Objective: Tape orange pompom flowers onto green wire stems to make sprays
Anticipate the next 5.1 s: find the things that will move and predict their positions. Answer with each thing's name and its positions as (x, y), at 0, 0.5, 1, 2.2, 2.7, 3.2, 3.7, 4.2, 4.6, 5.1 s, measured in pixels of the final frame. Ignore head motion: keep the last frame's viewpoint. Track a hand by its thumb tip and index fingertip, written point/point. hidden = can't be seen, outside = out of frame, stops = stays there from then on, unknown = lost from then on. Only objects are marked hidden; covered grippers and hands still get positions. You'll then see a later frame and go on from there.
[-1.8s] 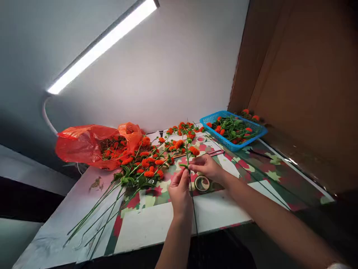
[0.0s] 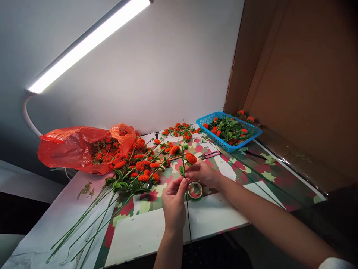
left hand: (185, 180)/(186, 179) (186, 179)/(189, 180) (186, 177)/(185, 177) (188, 181)/(190, 182) (185, 180)/(187, 185) (188, 183)/(191, 187) (187, 183)/(192, 187) (185, 184)/(188, 190) (188, 185)/(188, 185) (186, 186)/(189, 189)
right hand: (185, 177)/(187, 175) (185, 175)/(185, 175) (185, 175)/(187, 177) (185, 176)/(188, 177) (187, 179)/(186, 178) (185, 177)/(188, 176) (186, 178)/(188, 180) (185, 179)/(185, 184) (184, 180)/(190, 182) (185, 181)/(187, 184)

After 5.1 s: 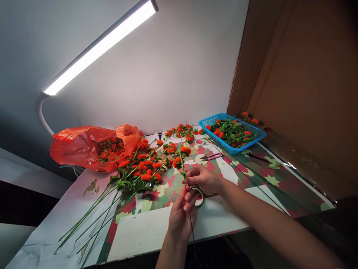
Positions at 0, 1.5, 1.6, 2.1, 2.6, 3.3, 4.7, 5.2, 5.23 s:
wire stem spray with orange pompom flowers: (186, 185) (184, 192) (184, 192) (184, 193) (184, 193) (185, 192) (182, 190) stops
left hand: (187, 187)/(190, 190) (181, 183)/(177, 178) (181, 183)/(177, 178) (180, 183)/(176, 179) (176, 186)/(174, 180) (188, 191)/(189, 191) (184, 189)/(184, 189) (185, 188)/(188, 191) (186, 188)/(189, 191)
right hand: (186, 182)/(188, 185) (180, 190)/(184, 188) (180, 191)/(184, 189) (180, 191)/(185, 188) (180, 189)/(184, 187) (181, 185)/(184, 186) stops

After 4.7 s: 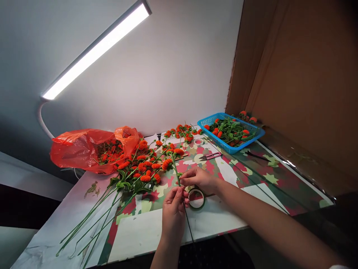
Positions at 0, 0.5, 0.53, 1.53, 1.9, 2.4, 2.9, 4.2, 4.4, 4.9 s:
wire stem spray with orange pompom flowers: (181, 190) (182, 189) (182, 189) (186, 182) (184, 180) (188, 176) (186, 185) stops
green floral tape roll: (196, 199) (196, 199) (196, 199) (199, 198) (198, 197) (198, 188) (197, 190) (198, 193) stops
small orange pompom flower sprig: hidden hidden hidden hidden hidden (177, 155) (176, 166) (175, 169) (173, 169) (170, 170)
left hand: (182, 190)/(183, 189) (184, 188)/(187, 191) (184, 188)/(188, 191) (170, 134)/(170, 131) (178, 123)/(176, 119) (179, 170)/(180, 171) (185, 187)/(185, 183) (186, 185)/(184, 183) (185, 185)/(185, 182) (184, 186)/(181, 185)
right hand: (181, 183)/(181, 185) (182, 186)/(181, 187) (182, 186)/(182, 187) (185, 179)/(187, 180) (183, 180)/(185, 181) (187, 169)/(187, 170) (183, 175)/(186, 176) (182, 176)/(188, 178) (182, 177)/(189, 178) (183, 178)/(184, 178)

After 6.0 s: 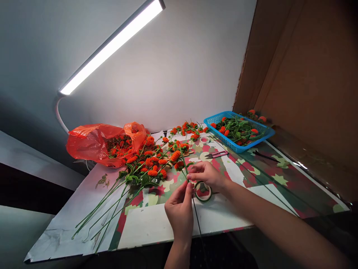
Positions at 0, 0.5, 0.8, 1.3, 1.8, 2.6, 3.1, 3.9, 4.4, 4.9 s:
wire stem spray with orange pompom flowers: (191, 188) (190, 187) (189, 187) (186, 183) (188, 185) (189, 187) (190, 184) (188, 187) stops
small orange pompom flower sprig: (180, 167) (181, 169) (181, 169) (181, 166) (188, 166) (184, 165) (187, 166) (184, 166) (182, 168) (175, 178)
left hand: (191, 185)/(189, 180) (192, 186)/(188, 179) (192, 187)/(191, 180) (188, 184)/(188, 181) (192, 187)/(191, 184) (192, 184)/(193, 186) (190, 189)/(194, 192) (190, 188)/(192, 191) (179, 179)/(176, 171) (180, 180)/(173, 177)
right hand: (187, 177)/(191, 178) (186, 179)/(189, 179) (185, 179)/(187, 181) (186, 178)/(187, 183) (186, 181)/(188, 182) (187, 180)/(191, 181) (190, 183)/(189, 184) (186, 183)/(188, 184) (187, 186)/(190, 189) (187, 186)/(189, 188)

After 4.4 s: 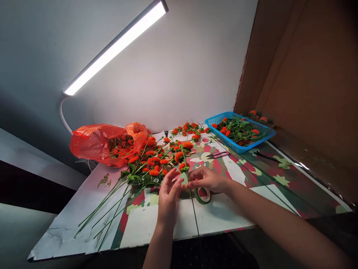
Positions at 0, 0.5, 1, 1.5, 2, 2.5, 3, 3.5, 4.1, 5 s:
wire stem spray with orange pompom flowers: (190, 187) (190, 188) (191, 188) (190, 187) (189, 187) (189, 185) (188, 187) (188, 187) (192, 181) (211, 147)
green floral tape roll: (203, 194) (203, 193) (204, 193) (204, 193) (203, 192) (201, 193) (203, 195) (203, 194) (202, 188) (215, 176)
small orange pompom flower sprig: (183, 168) (176, 178) (179, 171) (181, 170) (190, 166) (193, 166) (192, 171) (193, 169) (181, 162) hidden
left hand: (180, 179)/(177, 171) (181, 180)/(174, 176) (195, 192)/(198, 194) (191, 190)/(194, 192) (194, 192)/(196, 195) (188, 186)/(181, 180) (189, 176)/(190, 179) (196, 194)/(194, 196) (192, 182)/(197, 187) (210, 133)/(209, 141)
right hand: (189, 186)/(191, 189) (189, 186)/(191, 188) (189, 184)/(193, 188) (190, 185)/(190, 185) (190, 186)/(189, 187) (190, 185)/(191, 185) (189, 190)/(191, 191) (189, 188)/(191, 188) (192, 178)/(192, 181) (219, 139)/(216, 145)

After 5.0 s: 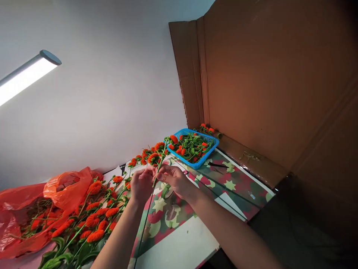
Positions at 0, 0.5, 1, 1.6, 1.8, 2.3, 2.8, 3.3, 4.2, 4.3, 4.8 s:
wire stem spray with orange pompom flowers: (155, 183) (166, 170) (165, 179) (141, 217) (141, 221) (141, 226) (139, 228) (141, 226) (139, 227) (138, 228) (135, 226)
green floral tape roll: (179, 205) (185, 196) stops
small green leaf sprig: hidden hidden hidden (134, 221) (135, 219) (139, 216) (136, 214) (139, 211) (139, 208) (139, 207) (135, 209)
left hand: (154, 166)/(158, 174) (190, 139)/(188, 141) unknown
right hand: (156, 176)/(159, 179) (168, 168)/(168, 171) (166, 168)/(168, 172) (134, 217)/(148, 213) (133, 219)/(145, 218) (134, 219)/(144, 221) (131, 220)/(142, 221) (136, 215)/(143, 219) (138, 212)/(141, 218) (137, 213)/(140, 218) (133, 217)/(140, 219)

